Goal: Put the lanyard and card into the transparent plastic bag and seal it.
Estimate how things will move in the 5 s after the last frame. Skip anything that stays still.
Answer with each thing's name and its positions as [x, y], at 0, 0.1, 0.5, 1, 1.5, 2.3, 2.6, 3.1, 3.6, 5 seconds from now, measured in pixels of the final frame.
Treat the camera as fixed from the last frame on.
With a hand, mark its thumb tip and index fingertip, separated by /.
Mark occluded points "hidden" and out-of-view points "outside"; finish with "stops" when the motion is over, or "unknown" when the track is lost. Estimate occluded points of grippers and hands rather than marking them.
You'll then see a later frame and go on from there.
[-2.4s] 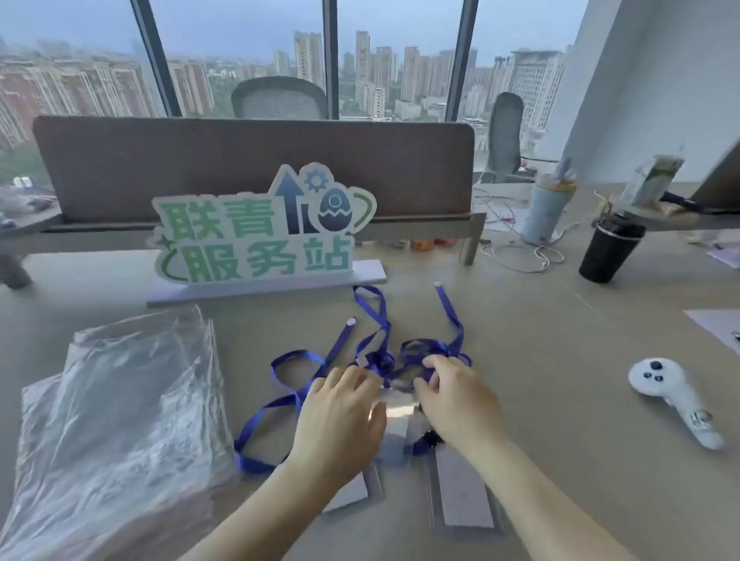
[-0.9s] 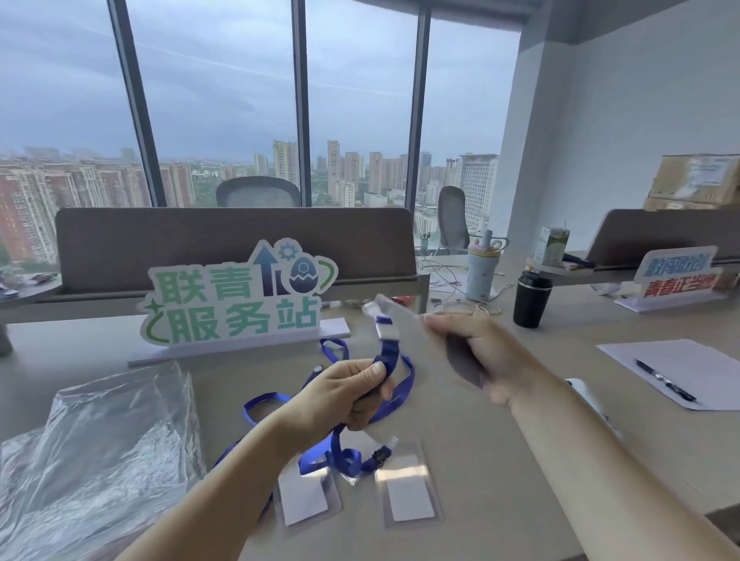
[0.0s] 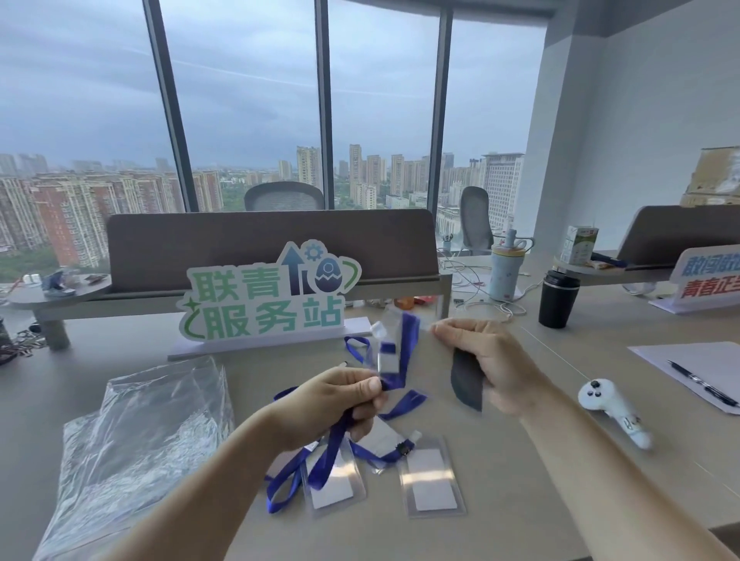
blue-grey card in holder with blue lanyard: [430, 364] [429, 408] [431, 452] [393, 374] [358, 415] [292, 475] [283, 500] [245, 457] [226, 440] [201, 527]
transparent zip bag: [150, 445] [150, 445] [150, 445] [150, 445] [150, 445] [171, 446] [204, 436] [212, 449] [193, 450] [239, 426]
left hand: [386, 384]/[377, 410] [387, 395]/[374, 420] [387, 406]/[379, 423] [353, 375]/[354, 381] [304, 410]/[312, 416] [169, 483]/[182, 479] [207, 478]/[222, 473] [208, 481]/[229, 465] [121, 474]/[140, 438] [170, 305]/[170, 309]
right hand: [427, 331]/[421, 341] [413, 377]/[408, 391] [407, 415]/[431, 435] [406, 337]/[395, 356] [341, 374]/[341, 391] [253, 441]/[262, 454] [246, 476]/[259, 483] [306, 437]/[295, 448] [283, 408]/[274, 404] [165, 301]/[185, 314]

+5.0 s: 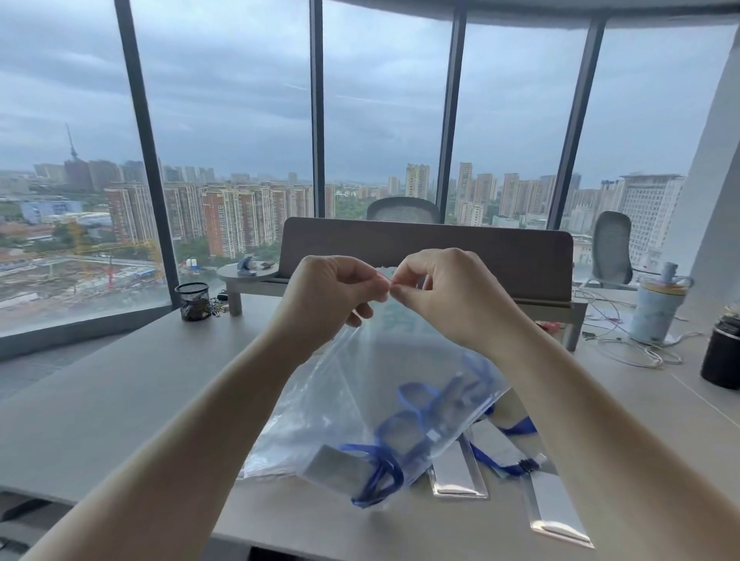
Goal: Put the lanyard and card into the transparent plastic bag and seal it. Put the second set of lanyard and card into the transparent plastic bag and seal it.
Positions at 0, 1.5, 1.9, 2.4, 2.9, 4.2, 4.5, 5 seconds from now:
blue-grey card in holder with blue lanyard: [353, 472] [231, 460] [172, 351] [176, 383] stops
white-grey card in holder with blue lanyard: [456, 468] [456, 468] [456, 468] [456, 468] [454, 462] [545, 427] [535, 413] [543, 377]
transparent zip bag: [387, 399] [216, 390] [144, 342] [156, 418] stops
left hand: [384, 286]/[388, 288] [108, 290]/[109, 295] [27, 326]/[36, 328] [225, 414]/[223, 423] [436, 446]/[431, 437] [497, 385]/[481, 409] [499, 381]/[518, 383] [482, 384]/[490, 404]
right hand: [386, 282]/[394, 294] [253, 273]/[247, 282] [179, 313]/[173, 320] [300, 409]/[299, 417] [456, 450]/[495, 468] [539, 389]/[530, 394] [532, 376]/[541, 393] [548, 351]/[545, 354]

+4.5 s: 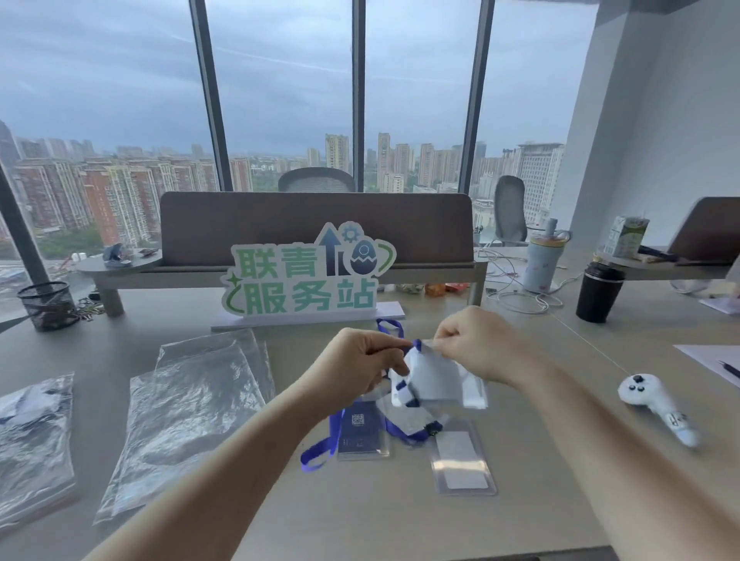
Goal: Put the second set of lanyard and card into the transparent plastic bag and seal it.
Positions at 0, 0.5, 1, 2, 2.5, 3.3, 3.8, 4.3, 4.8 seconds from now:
white-grey card in holder with blue lanyard: [434, 379] [435, 344] [421, 349] [322, 397] [300, 421] [294, 444] [269, 428] [241, 400] [297, 446]
transparent zip bag: [185, 416] [185, 416] [185, 416] [185, 416] [199, 415] [228, 414] [234, 419] [249, 355] [300, 351]
left hand: [397, 352]/[415, 352] [378, 360]/[389, 378] [380, 356]/[391, 348] [278, 397]/[284, 402] [190, 458]/[194, 460] [257, 434]/[269, 430] [254, 440]/[268, 430] [157, 322]/[168, 307] [198, 265]/[206, 273]
right hand: [430, 342]/[440, 357] [437, 317]/[435, 320] [432, 318]/[430, 334] [308, 358]/[298, 370] [290, 393]/[295, 410] [303, 418]/[308, 431] [316, 405]/[327, 405] [313, 271]/[309, 271] [343, 229]/[347, 207]

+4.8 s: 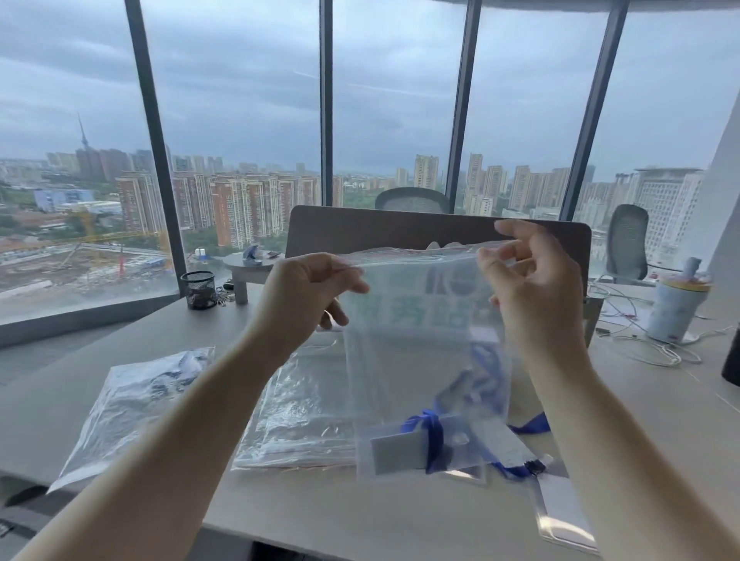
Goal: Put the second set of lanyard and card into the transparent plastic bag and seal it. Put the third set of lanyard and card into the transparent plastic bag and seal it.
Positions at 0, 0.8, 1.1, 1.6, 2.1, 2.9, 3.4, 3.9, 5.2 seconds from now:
white-grey card in holder with blue lanyard: [414, 446] [353, 469] [348, 467] [310, 452] [280, 461] [161, 311] [163, 374] [163, 374] hidden
navy card in holder with blue lanyard: [462, 457] [462, 457] [462, 457] [462, 457] [462, 457] [462, 457] [462, 457] [462, 457] [574, 301]
transparent zip bag: [425, 359] [404, 386] [398, 386] [355, 371] [311, 375] [145, 286] [181, 402] stops
left hand: [355, 270]/[362, 278] [397, 278]/[398, 287] [393, 283]/[395, 291] [306, 253]/[310, 262] [221, 258]/[224, 263] [52, 269]/[55, 266] [125, 429]/[127, 416] [424, 440]/[426, 418] [533, 350]/[551, 369]
right hand: [484, 251]/[491, 231] [398, 275]/[407, 288] [401, 278]/[407, 294] [436, 292]/[441, 308] [411, 277]/[413, 294] [210, 251]/[215, 262] [259, 414]/[256, 408] [479, 428]/[486, 442] [587, 305]/[587, 298]

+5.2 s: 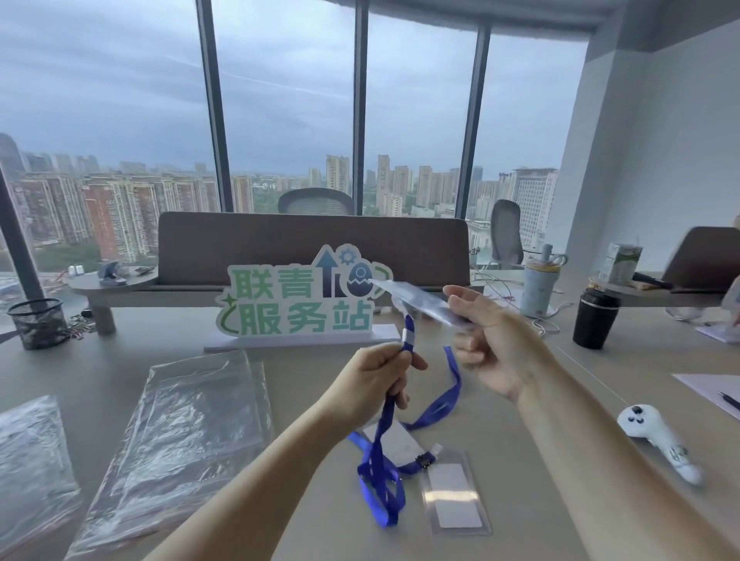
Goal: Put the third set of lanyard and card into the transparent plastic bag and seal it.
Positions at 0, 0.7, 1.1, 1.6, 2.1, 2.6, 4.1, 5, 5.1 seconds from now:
navy card in holder with blue lanyard: [419, 305] [426, 399] [426, 363] [402, 379] [387, 414] [310, 387] [269, 506] [257, 455] [254, 456]
transparent zip bag: [185, 440] [185, 440] [185, 440] [185, 440] [185, 440] [185, 440] [212, 428] [241, 439] [235, 438]
left hand: [405, 352]/[423, 368] [381, 357]/[382, 382] [384, 407]/[387, 428] [350, 379]/[360, 404] [368, 430]/[360, 421] [303, 394]/[290, 405] [245, 440]/[256, 437] [249, 486]/[260, 463] [228, 494]/[243, 460]
right hand: [448, 302]/[447, 295] [431, 365]/[418, 355] [433, 332]/[414, 322] [415, 349]/[400, 337] [384, 375]/[372, 373] [323, 407]/[321, 409] [302, 492]/[305, 490] [321, 444]/[326, 436] [327, 449]/[322, 440]

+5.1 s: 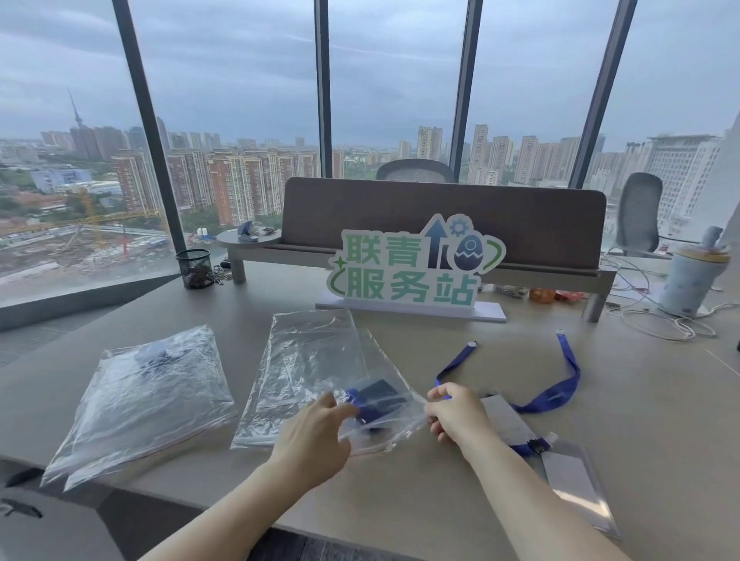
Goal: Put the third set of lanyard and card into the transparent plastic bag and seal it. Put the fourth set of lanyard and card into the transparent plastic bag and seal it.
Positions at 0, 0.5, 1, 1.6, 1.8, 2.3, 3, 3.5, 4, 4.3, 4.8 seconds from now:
navy card in holder with blue lanyard: [376, 404] [382, 386] [384, 462] [416, 462] [412, 469] [354, 438] [269, 485] [155, 311] [127, 369] [127, 369] hidden
transparent zip bag: [353, 385] [396, 335] [418, 391] [443, 390] [437, 392] [371, 356] [312, 383] [181, 267] [185, 384] [172, 387] [172, 387]
left hand: [349, 432]/[360, 406] [338, 253]/[341, 248] [398, 260]/[399, 258] [422, 261]/[420, 269] [415, 260]/[414, 270] [309, 234]/[312, 243] [170, 252]/[161, 266] [20, 198]/[21, 197] [117, 426]/[117, 424] [271, 411]/[274, 416] [479, 431]/[490, 414]
right hand: [435, 413]/[429, 403] [475, 239]/[472, 238] [424, 263]/[426, 242] [426, 254]/[432, 268] [428, 255]/[433, 270] [458, 261]/[463, 279] [372, 255]/[395, 275] [206, 191]/[214, 201] [236, 399]/[238, 401] [372, 400]/[375, 401] [497, 417]/[536, 425]

